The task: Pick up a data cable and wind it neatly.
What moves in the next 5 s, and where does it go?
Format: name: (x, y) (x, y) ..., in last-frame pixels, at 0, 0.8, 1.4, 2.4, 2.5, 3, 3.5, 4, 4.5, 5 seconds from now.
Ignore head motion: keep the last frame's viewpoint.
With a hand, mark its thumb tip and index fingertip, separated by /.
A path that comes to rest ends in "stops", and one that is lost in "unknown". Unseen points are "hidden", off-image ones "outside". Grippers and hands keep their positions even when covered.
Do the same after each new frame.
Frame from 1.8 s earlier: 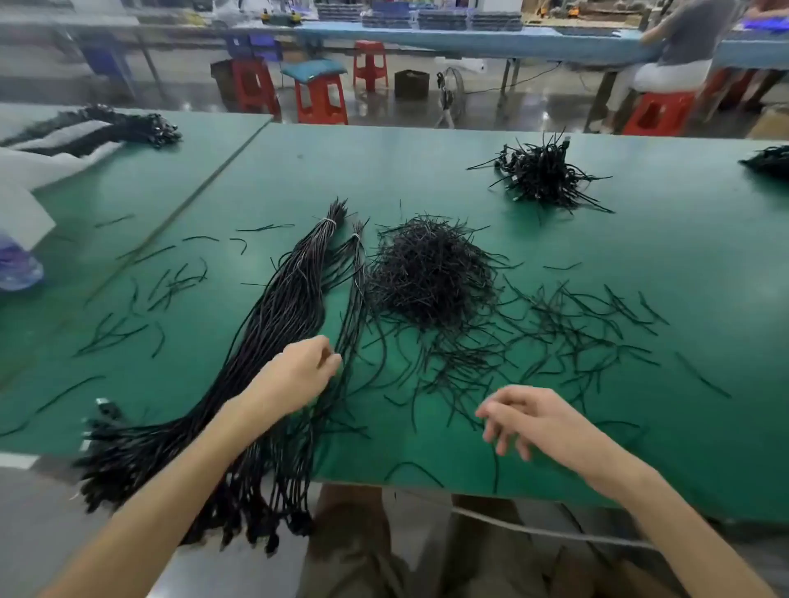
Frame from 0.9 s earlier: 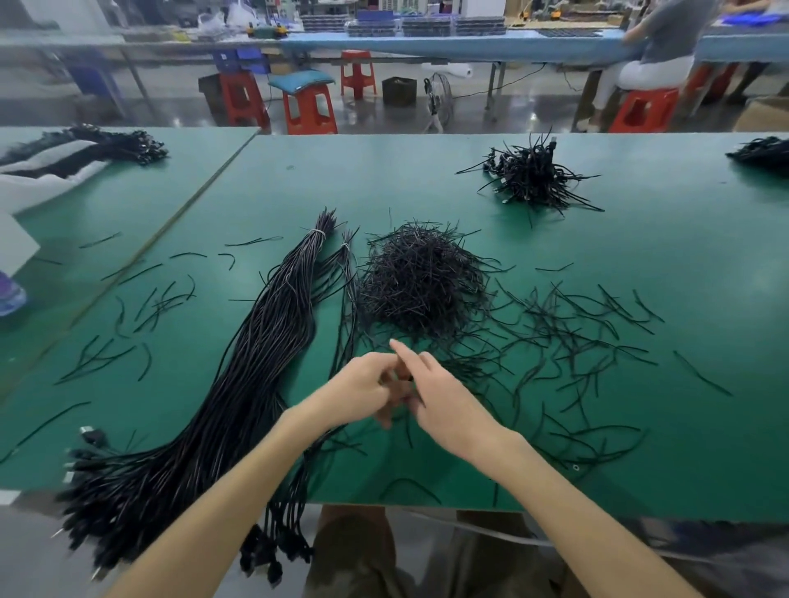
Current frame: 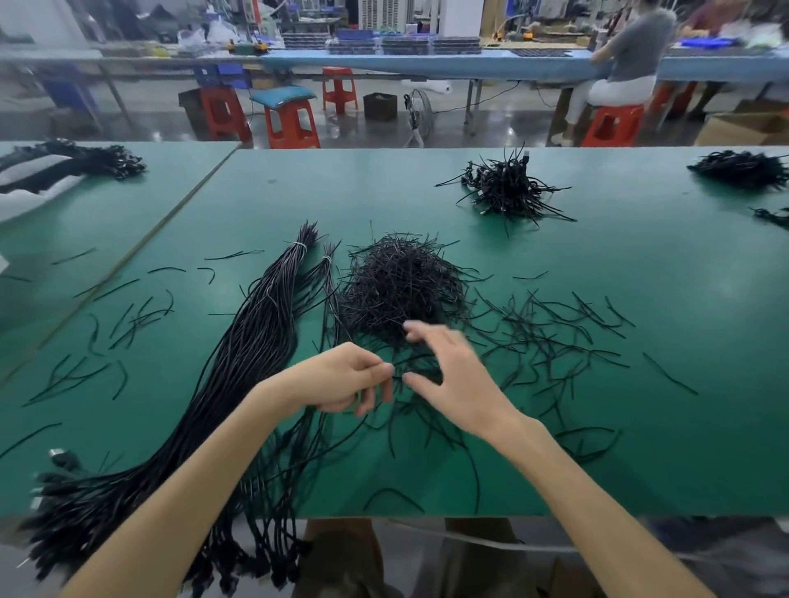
black USB data cable: (392, 379) (400, 358) (407, 395) (387, 350) (381, 344) (428, 386) (393, 363) (384, 362) (383, 367) (394, 377)
left hand: (390, 363)/(382, 396) (323, 326)/(355, 325) (404, 401)/(403, 426) (382, 348)/(395, 380) (373, 327)/(406, 347) (427, 381)/(405, 427) (393, 346)/(419, 354) (369, 335)/(410, 336) (354, 328)/(375, 348) (390, 369)/(403, 374)
right hand: (407, 372)/(407, 326) (446, 398)/(433, 396) (428, 381)/(429, 396) (397, 328)/(409, 381) (392, 336)/(396, 389) (421, 352)/(447, 390) (418, 318)/(429, 374) (400, 331)/(406, 386) (379, 393)/(385, 367) (399, 396)/(382, 365)

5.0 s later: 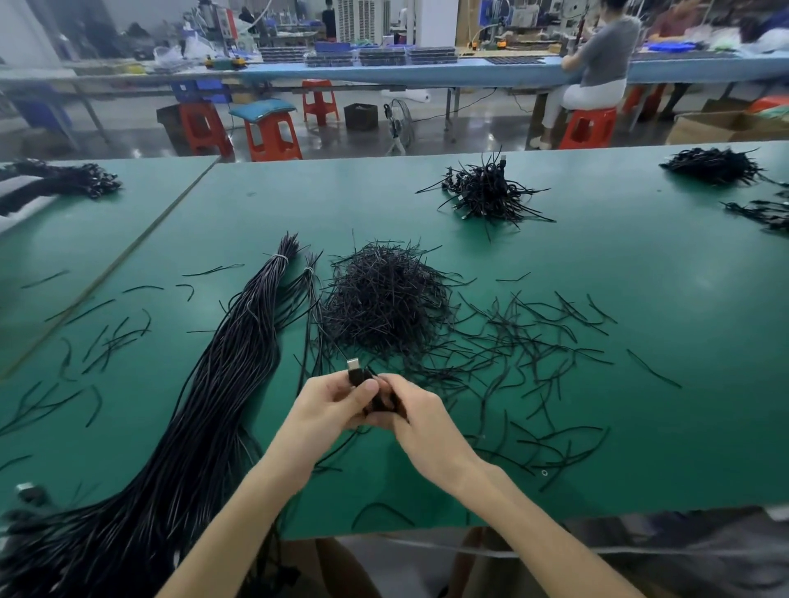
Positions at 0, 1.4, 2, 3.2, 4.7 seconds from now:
black USB data cable: (377, 391) (391, 408) (356, 346) (375, 356) (383, 369)
left hand: (372, 383)/(386, 388) (390, 398)/(371, 421) (351, 347)/(357, 377) (366, 354)/(370, 385) (373, 360)/(384, 394)
right hand: (383, 410)/(365, 379) (425, 434)/(404, 415) (405, 352)/(428, 338) (377, 360)/(387, 361) (373, 379)/(367, 369)

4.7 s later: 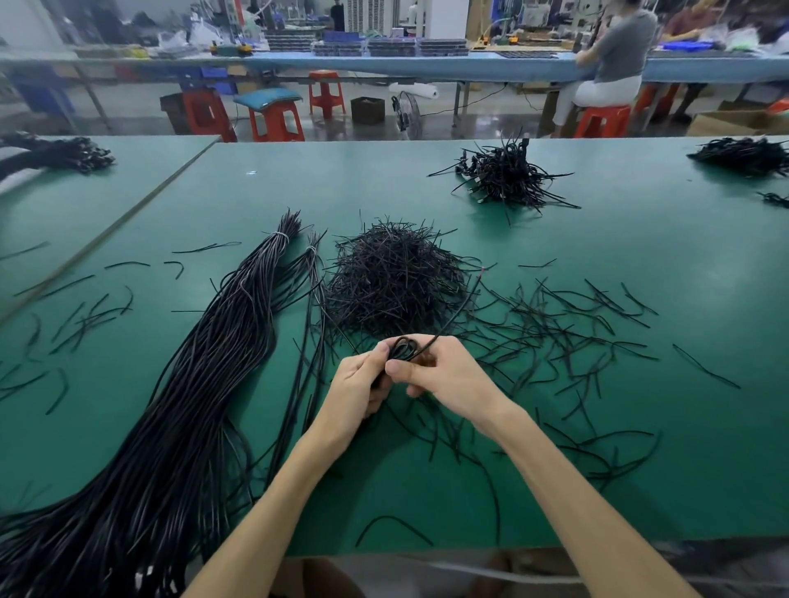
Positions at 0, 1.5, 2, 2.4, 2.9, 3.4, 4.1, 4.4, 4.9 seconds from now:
black USB data cable: (397, 353) (388, 355) (389, 361) (388, 369) (411, 327) (412, 364) (371, 428) (397, 398) (554, 353)
black twist tie: (387, 364) (383, 364) (397, 358) (400, 361) (406, 342) (418, 361) hidden hidden hidden
left hand: (386, 342)/(399, 380) (377, 341)/(372, 390) (371, 356)/(394, 338) (363, 384)/(419, 330) (397, 335)/(387, 367) (394, 379)/(414, 355) (406, 382)/(361, 424) (406, 366)/(392, 415) (312, 375)/(280, 387)
right hand: (385, 364)/(379, 352) (389, 366)/(385, 376) (412, 351)/(419, 371) (408, 360)/(416, 379) (415, 345)/(422, 365) (426, 370)/(416, 364) (399, 405)/(411, 419) (418, 413)/(407, 368) (547, 357)/(556, 348)

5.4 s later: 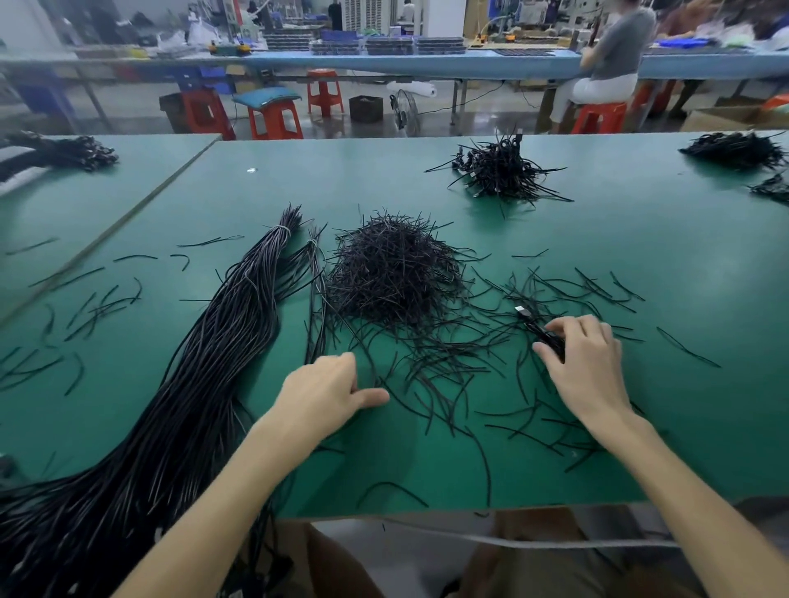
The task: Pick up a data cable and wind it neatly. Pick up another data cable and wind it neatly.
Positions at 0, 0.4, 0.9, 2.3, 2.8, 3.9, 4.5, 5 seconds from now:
black USB data cable: (330, 382) (349, 370) (398, 367) (363, 363) (398, 387) (396, 369) (351, 352) (373, 359)
left hand: (384, 387)/(346, 387) (383, 357)/(358, 378) (384, 368)/(368, 409) (324, 302)/(360, 313) (406, 375)/(403, 421) (407, 385)/(410, 404) (304, 288)/(309, 330) (396, 370)/(412, 379)
right hand: (538, 344)/(552, 330) (483, 353)/(483, 331) (440, 349)/(416, 356) (395, 382)/(416, 416) (397, 400)/(423, 427) (400, 326)/(433, 370) (389, 351)/(420, 394) (406, 319)/(420, 377)

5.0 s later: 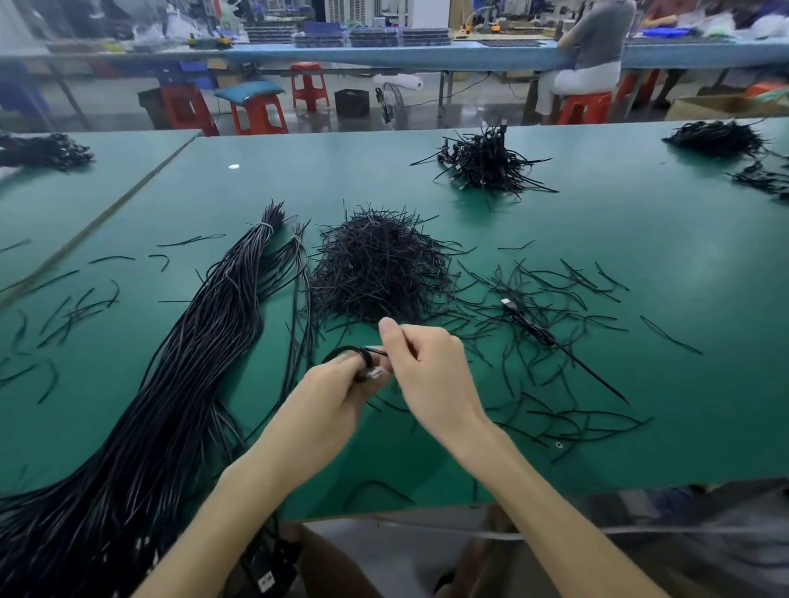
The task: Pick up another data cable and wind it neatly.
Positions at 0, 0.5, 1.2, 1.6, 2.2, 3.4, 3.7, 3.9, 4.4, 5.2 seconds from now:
black USB data cable: (355, 358) (310, 359) (353, 364) (361, 365) (364, 389) (336, 332) (340, 335) (339, 334) (330, 336) (341, 339)
black twist tie: hidden hidden hidden hidden hidden hidden hidden (414, 337) (406, 327) (351, 357)
left hand: (379, 368)/(395, 377) (305, 319)/(335, 343) (356, 341)/(366, 379) (366, 359)/(370, 387) (351, 383)/(358, 377) (327, 328)/(337, 357) (331, 331)/(341, 363) (329, 332)/(339, 362) (321, 332)/(332, 361) (329, 332)/(338, 364)
right hand: (388, 317)/(403, 375) (331, 365)/(340, 397) (349, 391)/(353, 333) (369, 386)/(358, 333) (401, 407)/(378, 392) (405, 335)/(422, 323) (412, 328)/(416, 333) (415, 326)/(419, 332) (407, 320)/(407, 331) (358, 351)/(360, 360)

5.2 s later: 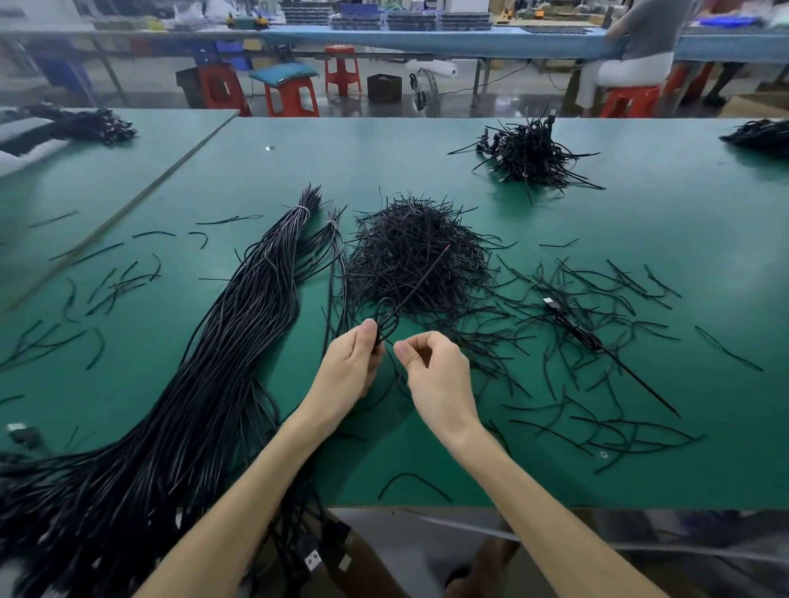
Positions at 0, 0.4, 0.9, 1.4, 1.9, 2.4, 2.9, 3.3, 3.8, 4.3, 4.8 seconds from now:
black USB data cable: (381, 327) (389, 333) (390, 345) (406, 344) (403, 347) (411, 358) (432, 353) (412, 330) (421, 363) (421, 341) (393, 379)
black twist tie: (391, 345) (376, 348) (382, 358) (405, 350) (410, 350) (418, 350) (435, 355) hidden hidden hidden hidden
left hand: (369, 319)/(376, 352) (379, 326)/(373, 363) (380, 333)/(381, 368) (387, 332)/(400, 349) (400, 352)/(410, 355) (384, 334)/(399, 279) (419, 354)/(404, 341) (398, 331)/(381, 355) (394, 355)/(423, 345) (405, 339)/(381, 361) (391, 344)/(366, 394)
right hand: (398, 340)/(399, 349) (370, 344)/(380, 294) (383, 361)/(388, 341) (411, 346)/(436, 358) (427, 344)/(424, 353) (452, 338)/(440, 346) (435, 353)/(433, 357) (432, 349)/(422, 363) (450, 355)/(437, 362) (426, 357)/(421, 364) (421, 352)/(425, 370)

